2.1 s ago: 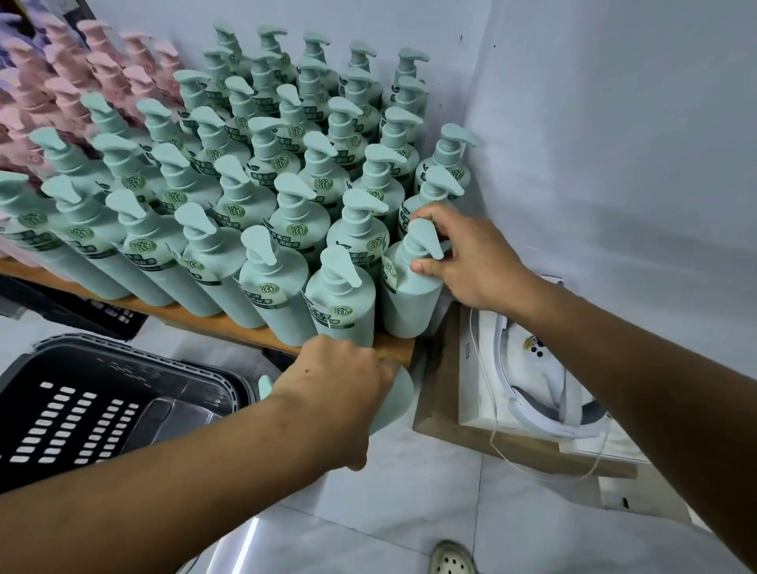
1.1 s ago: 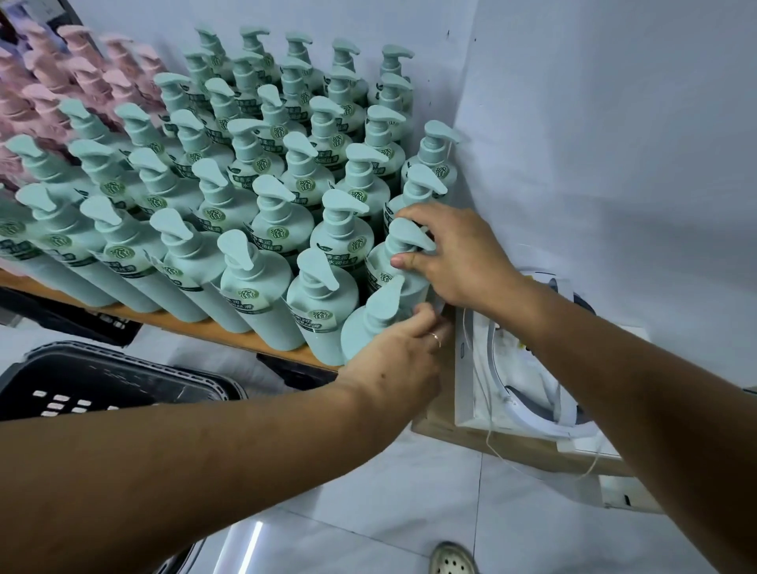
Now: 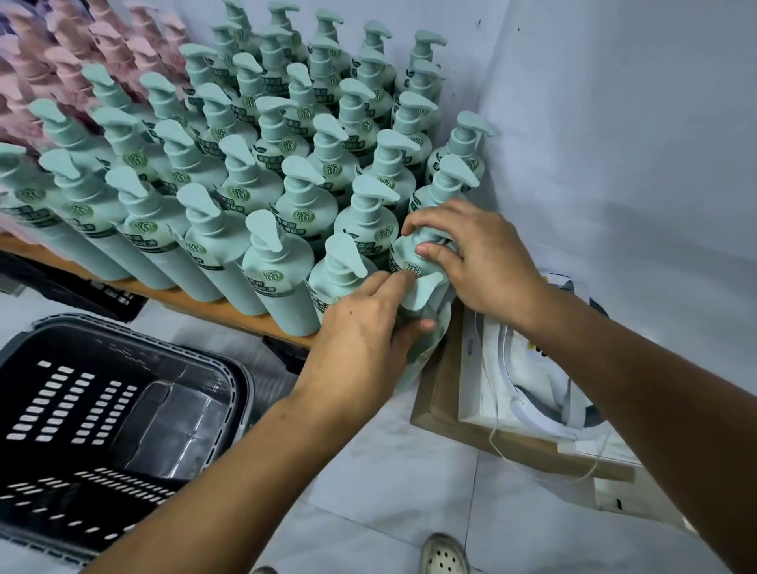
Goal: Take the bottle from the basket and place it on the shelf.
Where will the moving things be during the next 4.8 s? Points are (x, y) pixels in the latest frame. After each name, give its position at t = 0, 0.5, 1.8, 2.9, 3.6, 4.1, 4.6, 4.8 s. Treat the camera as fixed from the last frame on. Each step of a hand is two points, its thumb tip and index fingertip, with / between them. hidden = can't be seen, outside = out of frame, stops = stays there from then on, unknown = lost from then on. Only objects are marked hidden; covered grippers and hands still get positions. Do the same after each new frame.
mint green pump bottle: (416, 328) (420, 327) (426, 325) (410, 325) (408, 320) (405, 319) (356, 320) (356, 320)
left hand: (430, 317)/(416, 277) (423, 316)/(437, 267) (425, 309)/(430, 278) (415, 357)/(371, 314) (417, 361)/(378, 332) (387, 343)/(307, 284) (271, 254)/(256, 187) (200, 181)/(201, 160)
right hand: (419, 246)/(403, 231) (423, 247)/(400, 219) (411, 249)/(411, 221) (464, 290)/(466, 271) (439, 287)/(403, 300) (374, 323)/(413, 242) (318, 289)/(352, 229) (333, 266)/(344, 225)

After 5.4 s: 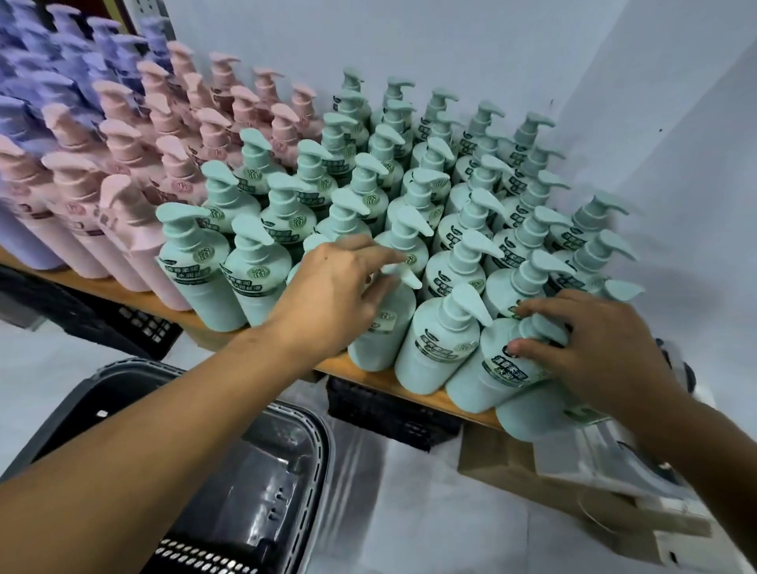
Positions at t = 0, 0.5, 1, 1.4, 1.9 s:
left hand: (393, 270)/(400, 250) (349, 257)/(342, 237) (332, 258)/(336, 231) (272, 231)/(279, 226) (261, 247)/(275, 215)
right hand: (507, 344)/(519, 308) (450, 307)/(463, 287) (444, 309)/(451, 280) (386, 263)/(399, 236) (386, 281)/(402, 251)

